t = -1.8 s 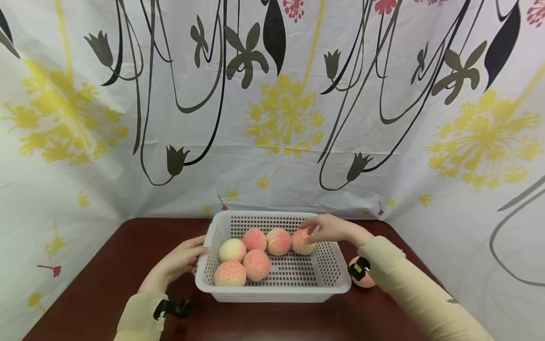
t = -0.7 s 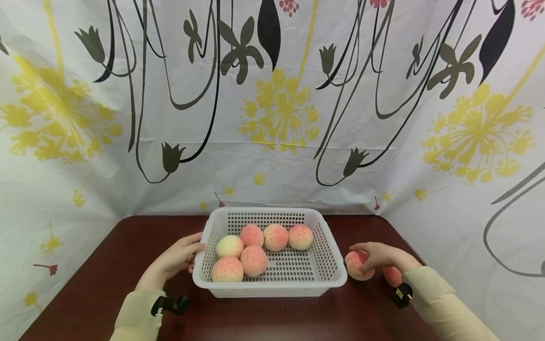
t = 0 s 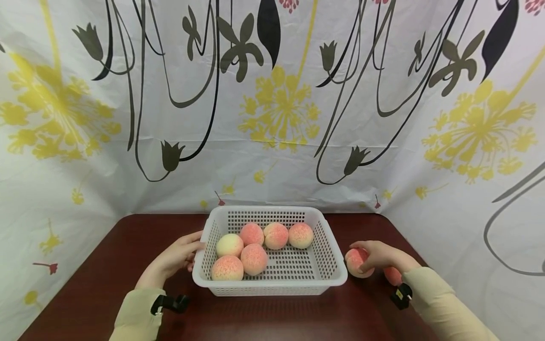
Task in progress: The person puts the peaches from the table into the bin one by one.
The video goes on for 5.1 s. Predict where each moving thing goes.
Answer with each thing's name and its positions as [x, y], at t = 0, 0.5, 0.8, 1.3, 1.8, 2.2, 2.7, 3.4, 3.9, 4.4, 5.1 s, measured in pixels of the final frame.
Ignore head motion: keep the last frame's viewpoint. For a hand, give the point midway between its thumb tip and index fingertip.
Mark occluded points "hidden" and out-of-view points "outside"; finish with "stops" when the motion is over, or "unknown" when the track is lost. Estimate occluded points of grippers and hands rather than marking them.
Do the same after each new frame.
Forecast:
pink peach: [359, 262] [359, 262] [360, 252] [358, 233] [340, 228] [320, 234] [297, 250] [284, 267] [281, 270] stops
right hand: [360, 261] [361, 259] [362, 250] [357, 228] [339, 223] [318, 228] [295, 246] [284, 263] [280, 266] [276, 267] [275, 268]

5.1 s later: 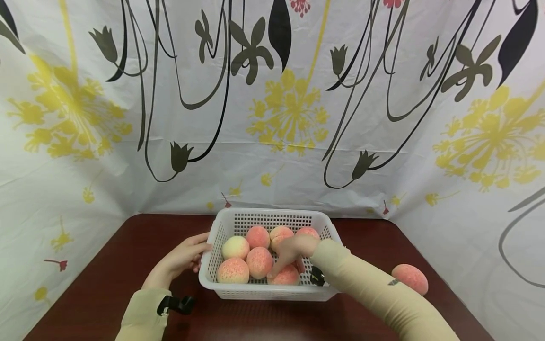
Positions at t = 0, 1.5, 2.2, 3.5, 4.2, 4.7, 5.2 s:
pink peach: [410, 279] [410, 279] [410, 279] [412, 283] [394, 246] [348, 230] [313, 242]
right hand: [281, 272] [332, 227] [400, 259] [409, 278] [388, 240] [345, 224] [315, 239]

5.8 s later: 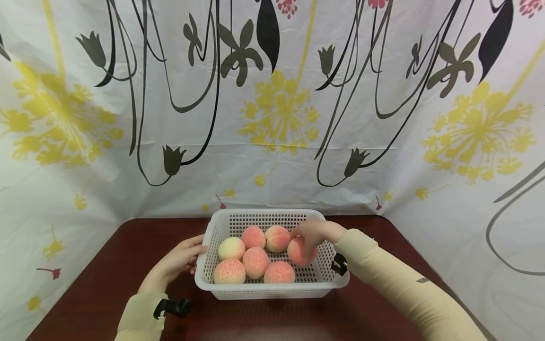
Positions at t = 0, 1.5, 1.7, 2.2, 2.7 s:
right hand: [303, 250] [303, 262] stops

